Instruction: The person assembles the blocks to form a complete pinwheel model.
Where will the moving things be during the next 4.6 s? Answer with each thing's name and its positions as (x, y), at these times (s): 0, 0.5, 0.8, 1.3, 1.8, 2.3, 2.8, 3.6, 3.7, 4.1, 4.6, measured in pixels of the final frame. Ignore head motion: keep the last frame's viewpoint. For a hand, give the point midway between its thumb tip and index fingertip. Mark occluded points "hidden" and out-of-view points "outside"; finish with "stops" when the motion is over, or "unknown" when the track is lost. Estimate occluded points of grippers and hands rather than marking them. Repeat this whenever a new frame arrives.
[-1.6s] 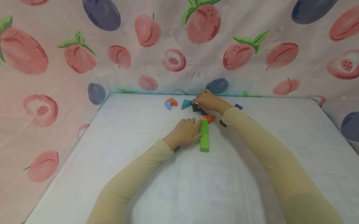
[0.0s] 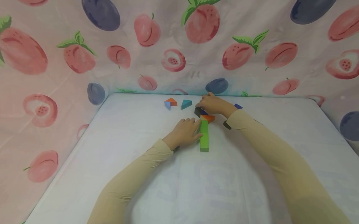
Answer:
black triangular block: (198, 111) (198, 112) (198, 112) (197, 111) (192, 113) (190, 112) (189, 112) (196, 113) stops
right hand: (200, 109) (200, 109) (200, 109) (199, 109) (192, 111) (192, 110) (192, 112) (199, 111) stops

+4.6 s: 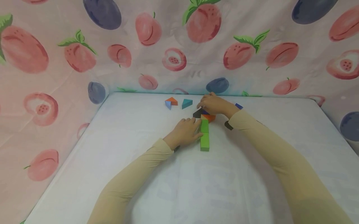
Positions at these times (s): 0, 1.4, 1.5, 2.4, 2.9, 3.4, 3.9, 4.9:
right hand: (201, 109) (203, 109) (203, 109) (203, 109) (210, 112) (208, 129) (209, 123) (207, 114)

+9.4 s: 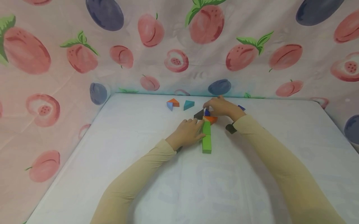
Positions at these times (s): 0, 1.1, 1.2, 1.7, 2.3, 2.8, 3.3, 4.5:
right hand: (207, 112) (201, 112) (200, 111) (200, 109) (201, 108) (197, 111) (199, 113) (202, 112)

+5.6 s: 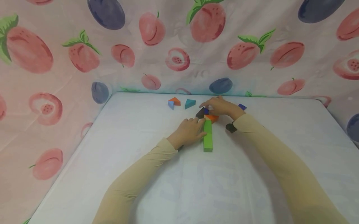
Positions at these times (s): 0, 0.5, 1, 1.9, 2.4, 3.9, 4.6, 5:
left hand: (207, 126) (206, 126) (207, 126) (206, 126) (207, 126) (207, 126) (203, 113) (207, 109)
right hand: (206, 110) (206, 112) (206, 111) (205, 112) (198, 113) (213, 123) (210, 135) (210, 135)

